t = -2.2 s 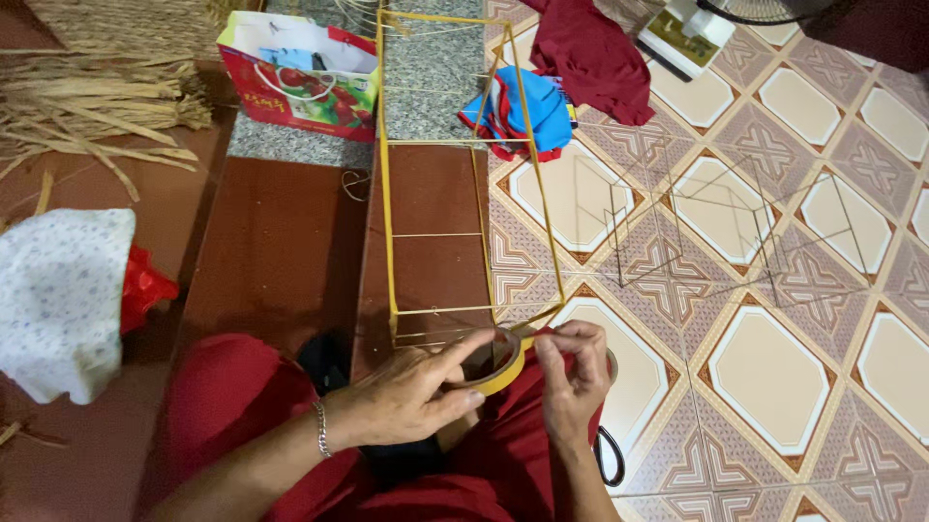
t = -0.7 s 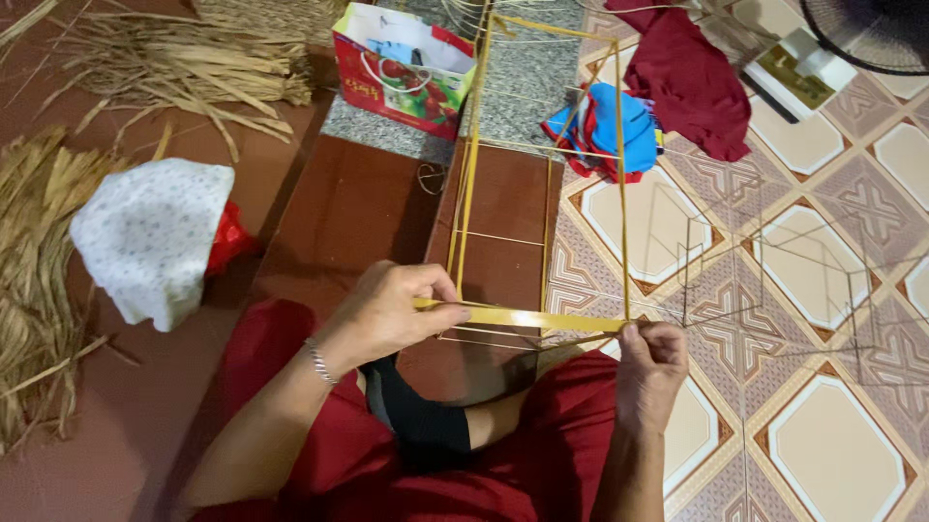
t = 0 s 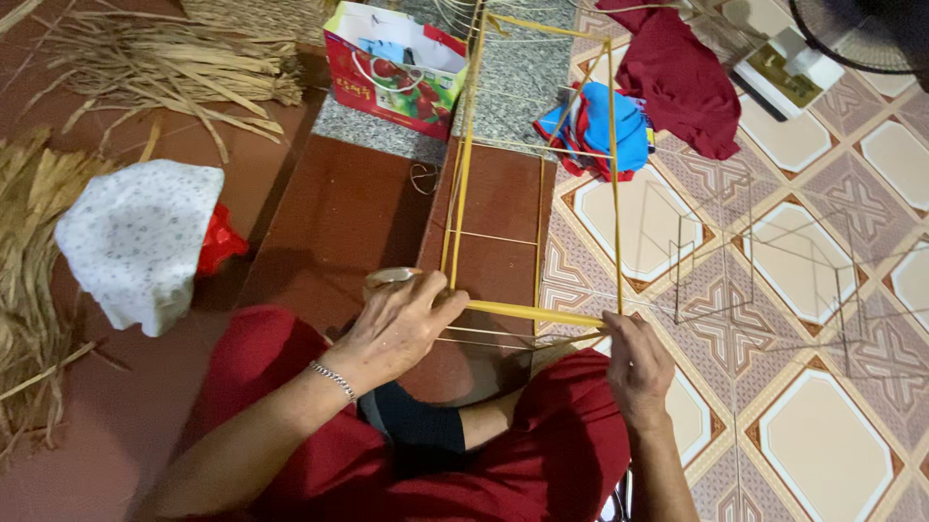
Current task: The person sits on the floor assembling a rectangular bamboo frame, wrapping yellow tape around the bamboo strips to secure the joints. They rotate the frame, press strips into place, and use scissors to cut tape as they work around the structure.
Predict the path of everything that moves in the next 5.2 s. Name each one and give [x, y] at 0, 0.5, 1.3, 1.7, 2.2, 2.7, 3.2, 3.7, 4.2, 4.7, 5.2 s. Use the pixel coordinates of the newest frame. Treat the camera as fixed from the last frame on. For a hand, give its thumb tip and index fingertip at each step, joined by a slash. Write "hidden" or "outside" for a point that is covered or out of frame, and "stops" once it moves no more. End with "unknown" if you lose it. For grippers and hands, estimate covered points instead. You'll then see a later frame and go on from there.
yellow-taped rectangular frame: [533, 186] [535, 190] [537, 201] [534, 179] [529, 177] [528, 178] [529, 182] [529, 182] [500, 197] [381, 180] [291, 162]
roll of yellow tape: [392, 283] [386, 289] hidden hidden hidden hidden [437, 374] [428, 335] [417, 281] [253, 196] [169, 209]
large black scissors: [620, 499] [620, 499] [611, 484] [657, 482] [523, 422] [503, 389] [503, 403] [654, 473] [639, 439] hidden hidden
left hand: [441, 310]/[459, 295] [452, 318]/[452, 314] [481, 329]/[490, 304] [474, 315]/[472, 308] [468, 318]/[465, 314] [465, 326]/[462, 322] [452, 350]/[448, 347] [479, 350]/[476, 346] [410, 240]/[400, 241] [205, 126]/[204, 127] [142, 156]/[142, 158]
right hand: [611, 328]/[612, 316] [603, 322]/[612, 322] [600, 487]/[628, 489] [636, 477]/[657, 468] [553, 462]/[515, 429] [514, 423]/[485, 387] [507, 430]/[506, 389] [633, 470]/[653, 459] [626, 420]/[656, 393] [480, 275]/[459, 284] [394, 161]/[375, 185]

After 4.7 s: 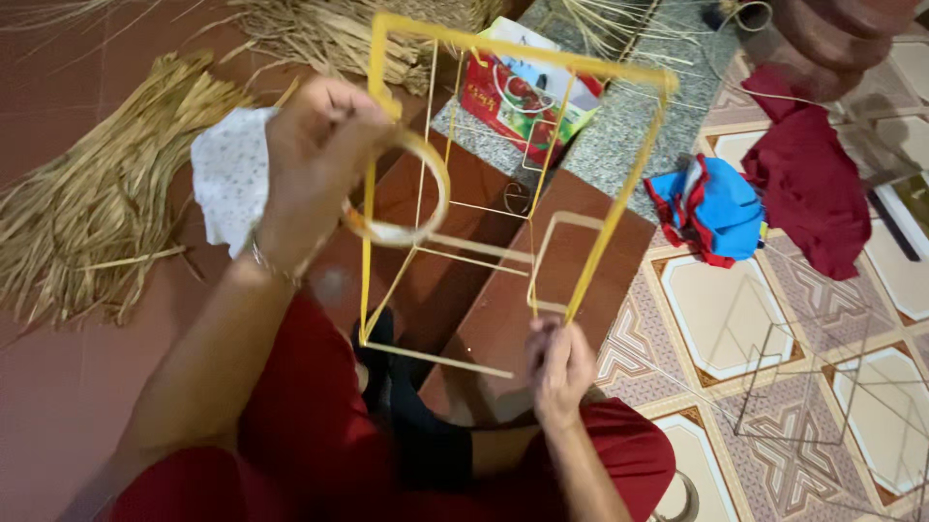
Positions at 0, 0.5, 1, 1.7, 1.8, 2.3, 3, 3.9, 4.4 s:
yellow-taped rectangular frame: [501, 203] [419, 157] [430, 142] [430, 140] [430, 140] [434, 148] [436, 148] [425, 148] [422, 147]
roll of yellow tape: [396, 188] [315, 173] [425, 252] [458, 265] [459, 267] [481, 257] [480, 239] [326, 219] hidden
left hand: [383, 114]/[380, 114] [312, 121]/[310, 122] [431, 236]/[438, 236] [464, 266]/[472, 254] [470, 267]/[479, 252] [467, 284]/[489, 235] [475, 262]/[482, 221] [356, 222]/[329, 213] [348, 234]/[372, 216]
right hand: [562, 326]/[536, 326] [515, 188]/[488, 204] [522, 161]/[501, 160] [485, 272]/[489, 263] [489, 272]/[494, 267] [529, 244]/[529, 249] [531, 235]/[536, 235] [537, 223]/[552, 221] [528, 226]/[523, 217]

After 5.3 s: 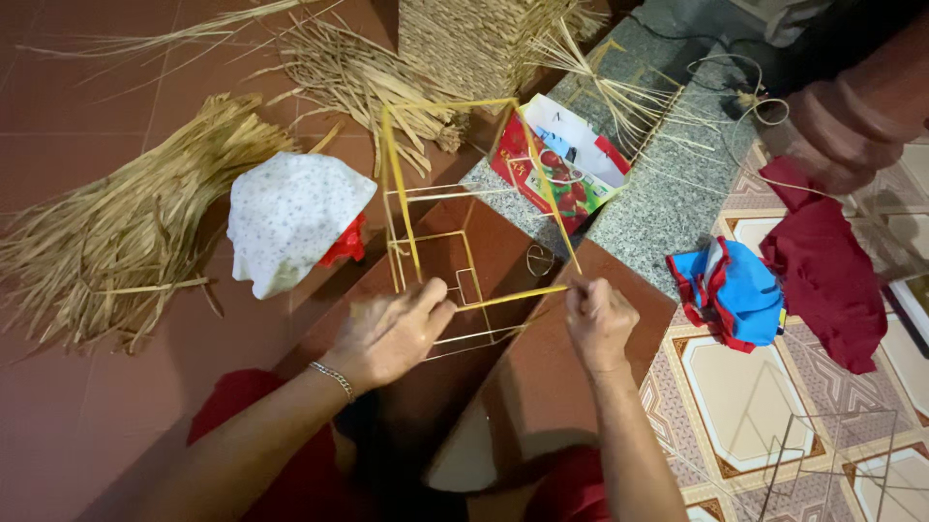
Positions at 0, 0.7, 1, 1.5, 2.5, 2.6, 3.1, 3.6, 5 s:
yellow-taped rectangular frame: [472, 225] [468, 227] [469, 228] [472, 238] [477, 242] [477, 239] [472, 233] [452, 226] [459, 225]
roll of yellow tape: hidden hidden [396, 259] [409, 290] [432, 345] [429, 338] hidden hidden [411, 327]
large black scissors: hidden hidden hidden outside hidden hidden hidden [500, 425] [457, 379]
left hand: [436, 318]/[436, 306] [459, 324]/[446, 322] [457, 330]/[445, 327] [430, 345]/[416, 342] [436, 330]/[429, 307] [437, 326]/[432, 316] [441, 314]/[434, 303] [437, 306]/[434, 304] [424, 312]/[421, 312]
right hand: [574, 281]/[583, 288] [531, 288]/[519, 290] [555, 283]/[547, 289] [541, 376]/[533, 373] unknown

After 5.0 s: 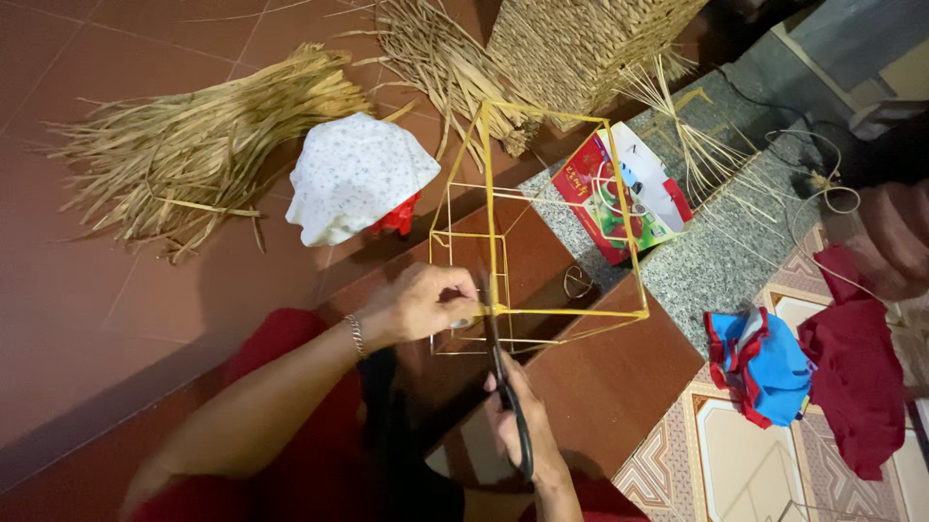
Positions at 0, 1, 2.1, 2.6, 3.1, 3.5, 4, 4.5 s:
yellow-taped rectangular frame: [540, 232] [521, 244] [505, 243] [505, 243] [505, 243] [505, 243] [514, 246] [513, 244]
roll of yellow tape: [459, 316] hidden [456, 315] [456, 315] [430, 264] [433, 233] hidden hidden
large black scissors: [502, 380] [495, 404] [555, 415] stops
left hand: [476, 306]/[471, 304] [463, 345]/[450, 340] [451, 317]/[466, 307] [457, 324]/[472, 303] [401, 283]/[425, 253] [451, 223]/[436, 217] [463, 220]/[448, 215] [469, 227]/[462, 224]
right hand: [499, 394]/[499, 350] [481, 434]/[485, 387] [581, 377]/[585, 373] [485, 317]/[490, 309] [552, 250]/[555, 250] [585, 222]/[589, 221] [569, 222]/[579, 222] [564, 221]/[574, 221]

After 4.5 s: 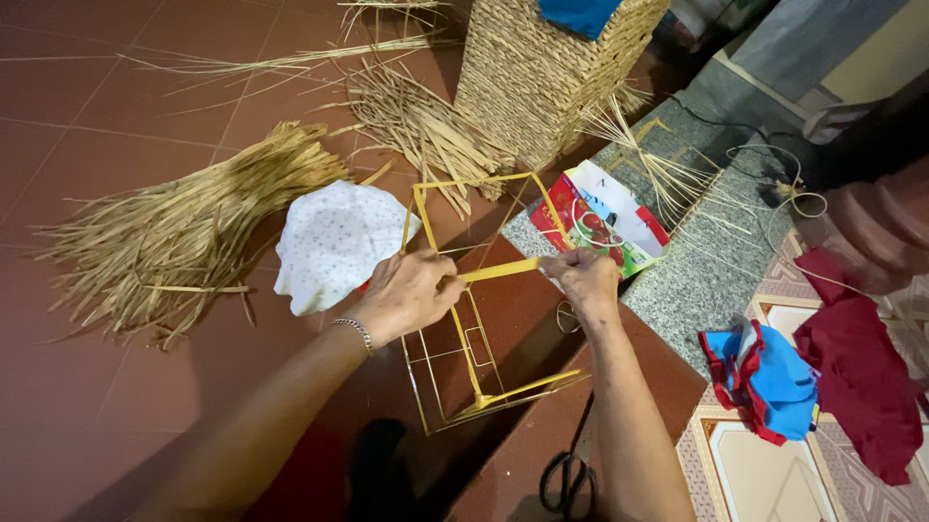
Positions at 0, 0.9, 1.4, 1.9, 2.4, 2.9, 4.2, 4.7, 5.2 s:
yellow-taped rectangular frame: [493, 302] [493, 306] [498, 304] [511, 311] [493, 300] [491, 301] [481, 284] stops
roll of yellow tape: hidden hidden [427, 304] [414, 321] [411, 310] [417, 309] [431, 322] stops
large black scissors: [572, 460] [572, 460] [572, 460] [576, 461] [598, 468] [535, 438] [505, 355] [499, 349] [487, 335]
left hand: [452, 285]/[446, 282] [460, 279]/[454, 277] [432, 284]/[434, 255] [435, 296]/[430, 292] [440, 282]/[433, 278] [443, 286]/[437, 284] [450, 292]/[444, 293] stops
right hand: [544, 265]/[554, 264] [543, 253]/[544, 255] [669, 357]/[678, 355] [552, 486]/[580, 460] [593, 461]/[615, 449] [525, 468]/[557, 427] [498, 375]/[511, 320] [489, 363]/[496, 324] [480, 354]/[490, 309]

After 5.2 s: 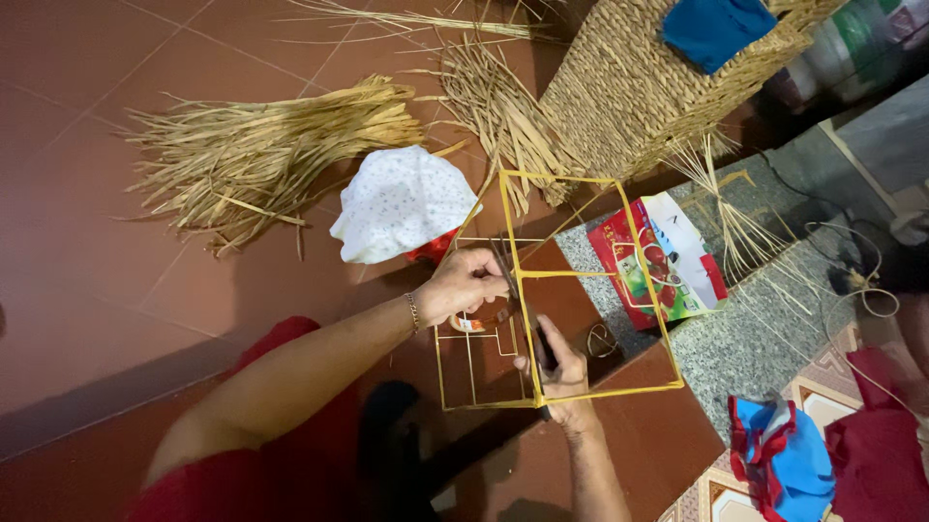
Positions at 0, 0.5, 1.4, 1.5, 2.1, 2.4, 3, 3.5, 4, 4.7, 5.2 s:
roll of yellow tape: [478, 315] [475, 312] [480, 311] [479, 319] [480, 319] [472, 312] [471, 307] [473, 312] [478, 333] [469, 342] [464, 329]
large black scissors: [534, 341] [537, 348] [531, 336] [532, 338] [532, 337] [542, 372] [566, 381] [592, 390] [555, 363] [534, 371] [697, 495]
left hand: [508, 286]/[497, 286] [504, 281]/[499, 278] [506, 281]/[501, 283] [506, 285]/[505, 285] [508, 284]/[502, 288] [498, 284]/[497, 281] [502, 282]/[498, 284] [508, 276]/[501, 282] [509, 297]/[504, 305] [504, 310]/[498, 312] [504, 299]/[495, 299]
right hand: [518, 356]/[540, 316] [519, 363]/[542, 313] [515, 354]/[538, 317] [517, 352]/[544, 310] [514, 349]/[544, 311] [528, 378]/[543, 331] [625, 492]/[607, 456] [645, 388]/[575, 407] [593, 338]/[544, 388] [546, 359]/[527, 380] [682, 497]/[660, 462]

